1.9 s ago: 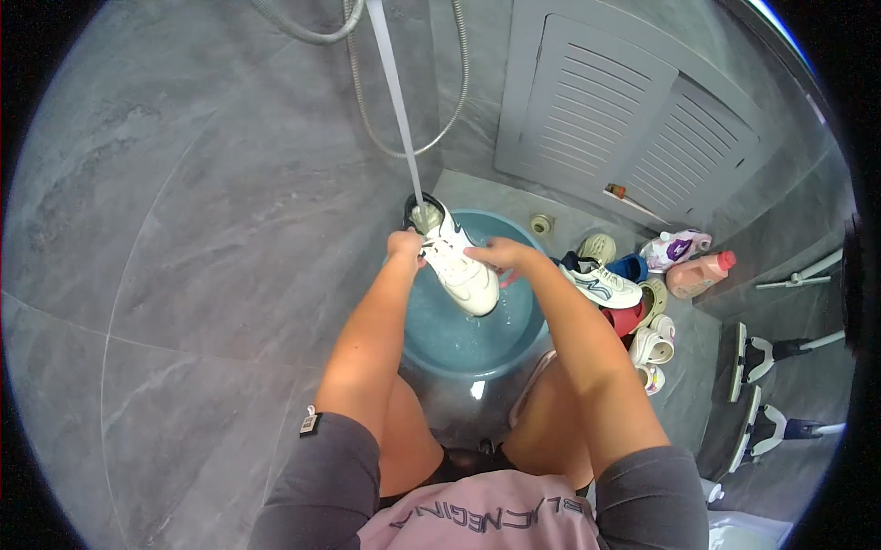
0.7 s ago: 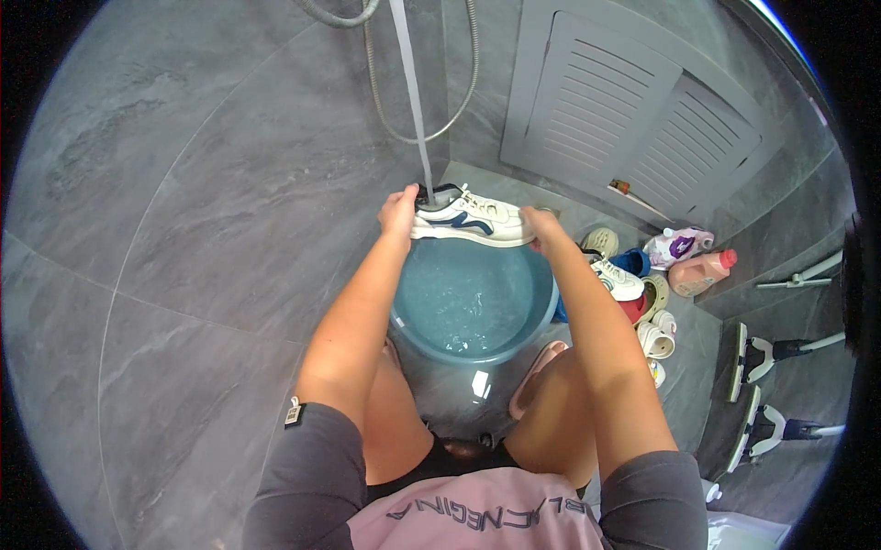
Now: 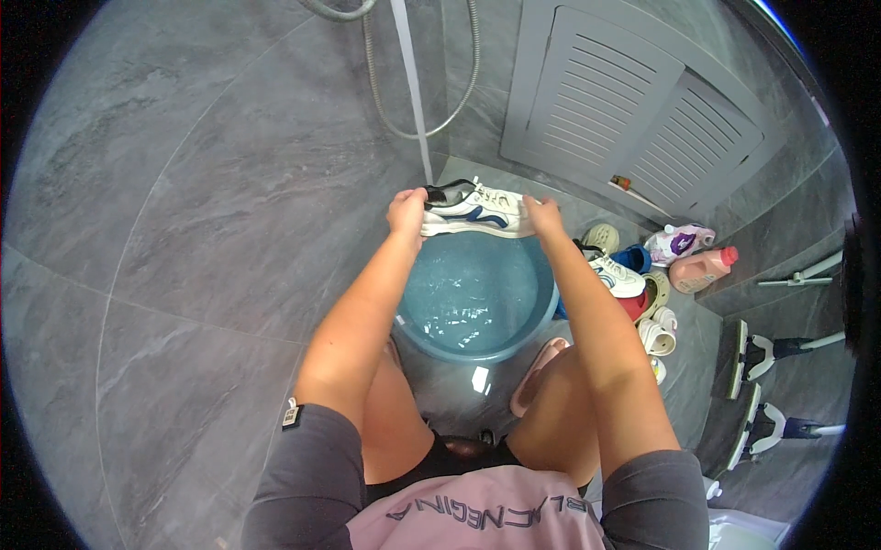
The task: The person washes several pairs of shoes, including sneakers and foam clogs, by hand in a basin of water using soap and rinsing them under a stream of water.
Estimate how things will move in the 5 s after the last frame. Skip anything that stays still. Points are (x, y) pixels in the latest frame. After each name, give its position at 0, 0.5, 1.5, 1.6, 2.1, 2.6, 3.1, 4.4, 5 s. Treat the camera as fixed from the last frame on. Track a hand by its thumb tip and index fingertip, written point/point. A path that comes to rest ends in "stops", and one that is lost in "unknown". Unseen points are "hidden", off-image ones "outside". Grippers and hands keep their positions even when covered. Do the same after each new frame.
white sneaker with navy trim: (475, 210) (443, 218) (457, 223) (458, 223) (458, 210) (481, 200) (467, 197) (462, 197) (470, 200)
left hand: (421, 192)/(420, 193) (409, 194)/(393, 193) (411, 192)/(397, 190) (414, 192)/(400, 189) (403, 187)/(397, 186) (413, 184)/(421, 189) (397, 182)/(406, 188) (403, 182)/(395, 179) (416, 206)/(424, 212)
right hand: (521, 198)/(539, 197) (442, 198)/(451, 194) (467, 194)/(477, 194) (469, 194)/(480, 193) (523, 197)/(528, 211) (542, 184)/(549, 193) (520, 181)/(525, 191) (509, 191)/(513, 200) (507, 179)/(540, 168)

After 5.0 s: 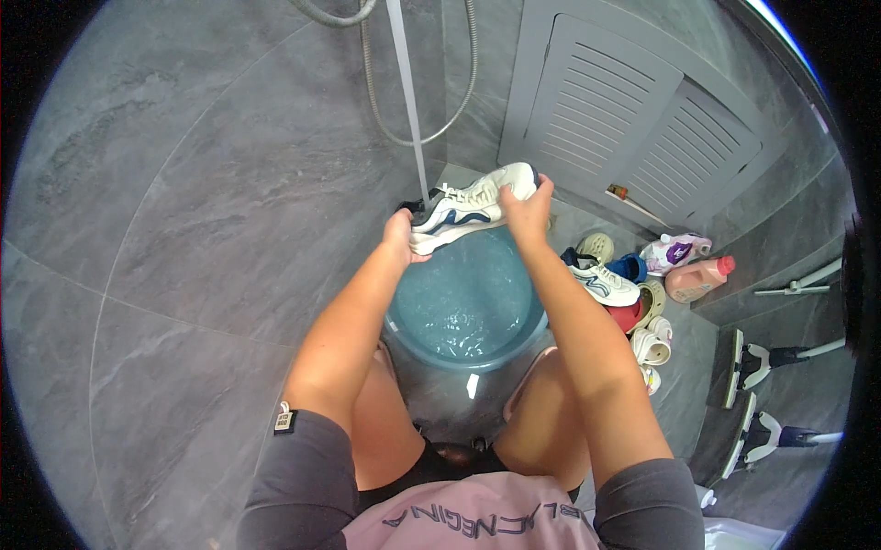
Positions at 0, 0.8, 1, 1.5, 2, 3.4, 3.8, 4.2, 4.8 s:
white sneaker with navy trim: (467, 208) (455, 215) (473, 216) (515, 226) (505, 246) (633, 275) (611, 276) (618, 291) (618, 291)
left hand: (413, 213)/(421, 219) (400, 208)/(388, 200) (425, 219)/(423, 222) (478, 234)/(468, 251) (470, 233)/(462, 268) (583, 269)/(575, 246) (574, 289)/(575, 267) (526, 263)/(525, 245) outside
right hand: (504, 187)/(537, 177) (494, 213)/(502, 220) (521, 196)/(553, 190) (562, 178)/(587, 185) (553, 195)/(582, 217) (644, 291)/(654, 290) (603, 287)/(611, 282) (528, 244)/(531, 230) outside

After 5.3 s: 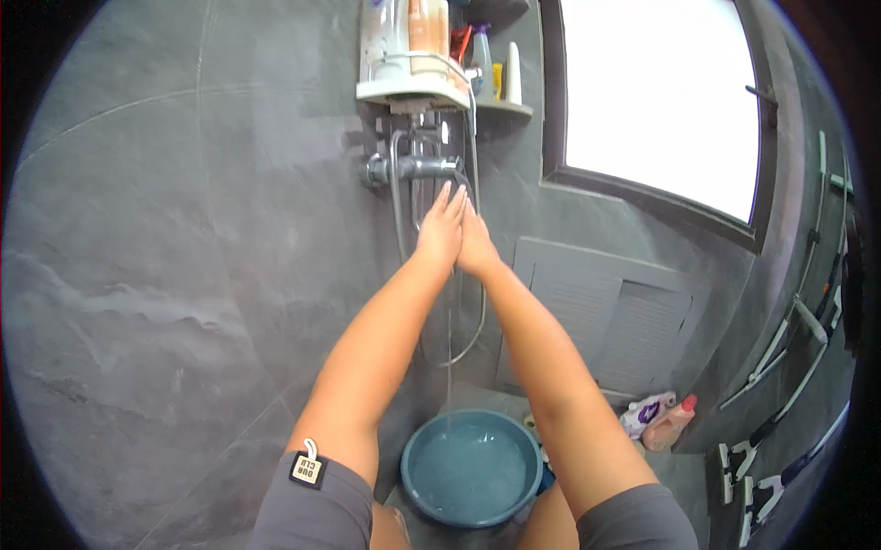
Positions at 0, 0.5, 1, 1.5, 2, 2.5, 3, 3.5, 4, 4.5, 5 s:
white sneaker with navy trim: (589, 446) (589, 446) (589, 446) (576, 495) (621, 439) (626, 451) (621, 463) stops
blue plastic basin: (471, 467) (471, 467) (471, 467) (471, 467) (471, 467) (471, 467) (471, 467) (471, 462) (478, 454) (479, 449) (479, 446)
left hand: (454, 237)/(462, 208) (467, 438)/(468, 425) (464, 529)/(463, 524) (543, 498)/(540, 494) (587, 453)/(586, 452) (611, 461)/(610, 470) (456, 522)/(457, 519) (452, 515)/(457, 511) (466, 481)/(471, 477) (473, 472)/(470, 460) (481, 454)/(474, 443)
right hand: (449, 229)/(463, 199) (481, 424)/(484, 399) (483, 522)/(485, 512) (548, 504)/(555, 497) (594, 456)/(597, 455) (609, 467)/(618, 466) (482, 524)/(482, 517) (493, 510)/(491, 508) (507, 476)/(506, 472) (515, 459)/(514, 456) (518, 438)/(518, 437)

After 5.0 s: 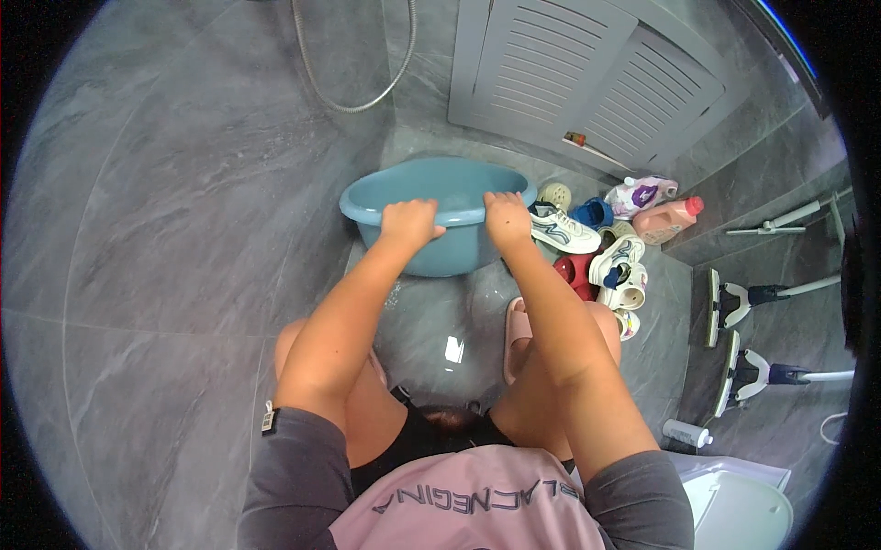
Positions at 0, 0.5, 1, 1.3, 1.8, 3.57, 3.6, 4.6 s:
blue plastic basin: (438, 217) (433, 211) (435, 209) (436, 208) (436, 212) (435, 194) (434, 194) (460, 209)
left hand: (439, 235)/(427, 219) (413, 191)/(372, 187) (401, 181)/(367, 175) (404, 173)/(366, 168) (413, 167)/(393, 159) (386, 154)/(379, 157) (386, 154)/(379, 157) (489, 261)/(484, 234)
right hand: (490, 209)/(490, 208) (478, 210)/(474, 203) (466, 223)/(461, 213) (473, 209)/(465, 200) (479, 189)/(470, 184) (441, 162)/(444, 135) (440, 164)/(443, 137) (521, 181)/(538, 176)

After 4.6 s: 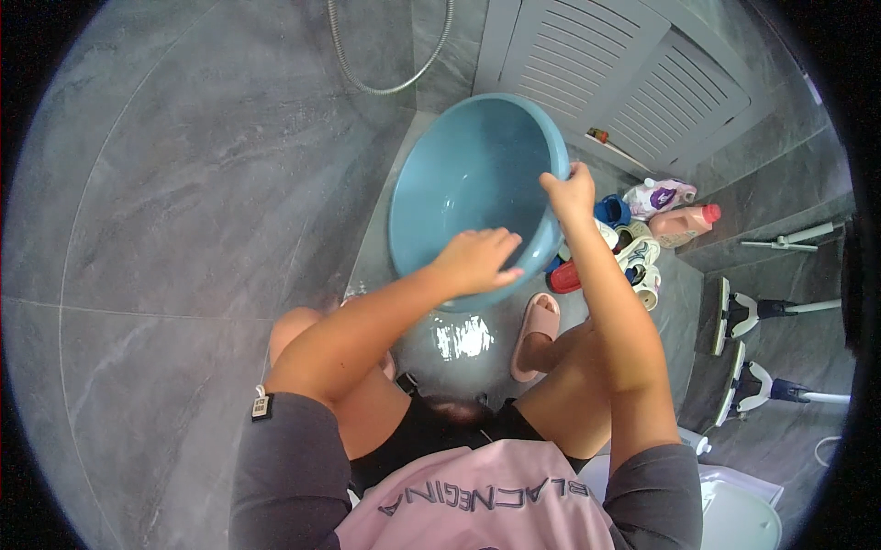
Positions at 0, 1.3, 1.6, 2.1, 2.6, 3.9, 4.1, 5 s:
blue plastic basin: (476, 199) (458, 241) (452, 247) (453, 250) (448, 250) (453, 265) (443, 296) (443, 296)
left hand: (508, 259)/(504, 230) (357, 228)/(347, 223) (358, 233)/(350, 219) (368, 250)/(359, 225) (370, 247)/(361, 222) (371, 244)/(364, 244) (340, 285)/(347, 290) (361, 198)/(352, 203)
right hand: (544, 176)/(561, 172) (556, 241)/(561, 247) (537, 264)/(544, 260) (438, 307)/(419, 288) (430, 310)/(412, 298) (396, 340)/(385, 315) (382, 337)/(373, 312) (439, 120)/(422, 101)

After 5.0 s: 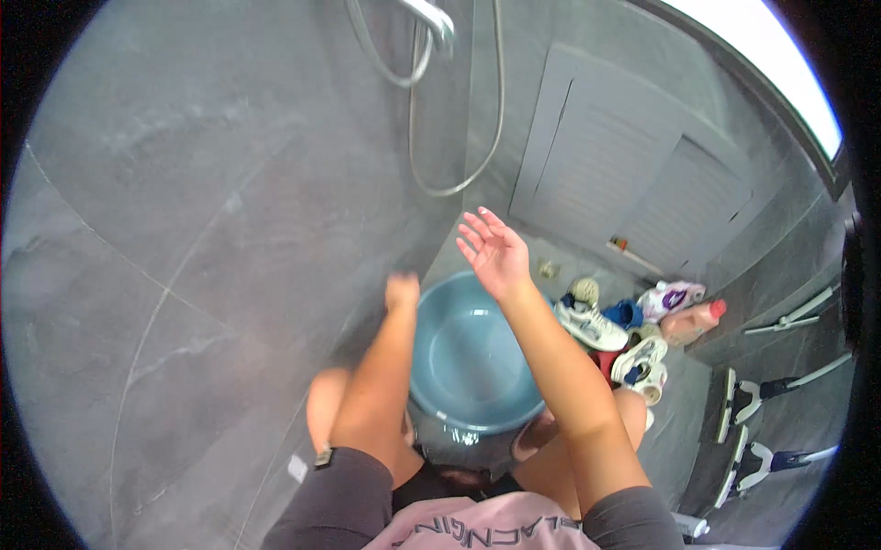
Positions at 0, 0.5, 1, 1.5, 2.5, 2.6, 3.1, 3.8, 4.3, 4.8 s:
blue plastic basin: (478, 352) (478, 352) (478, 352) (478, 352) (478, 352) (478, 352) (478, 352) (478, 352) (478, 352) (481, 371)
left hand: (428, 283)/(418, 285) (408, 369)/(388, 356) (443, 188)/(448, 181) outside outside (481, 76)/(490, 64) (436, 270)/(444, 265) (443, 267)/(449, 261) (433, 270)/(436, 270) (417, 332)/(409, 331)
right hand: (505, 233)/(494, 216) (481, 202)/(465, 190) (533, 119)/(511, 116) outside outside (527, 72)/(515, 67) (468, 242)/(458, 233) (480, 246)/(467, 240) (472, 234)/(465, 235) (517, 305)/(516, 313)

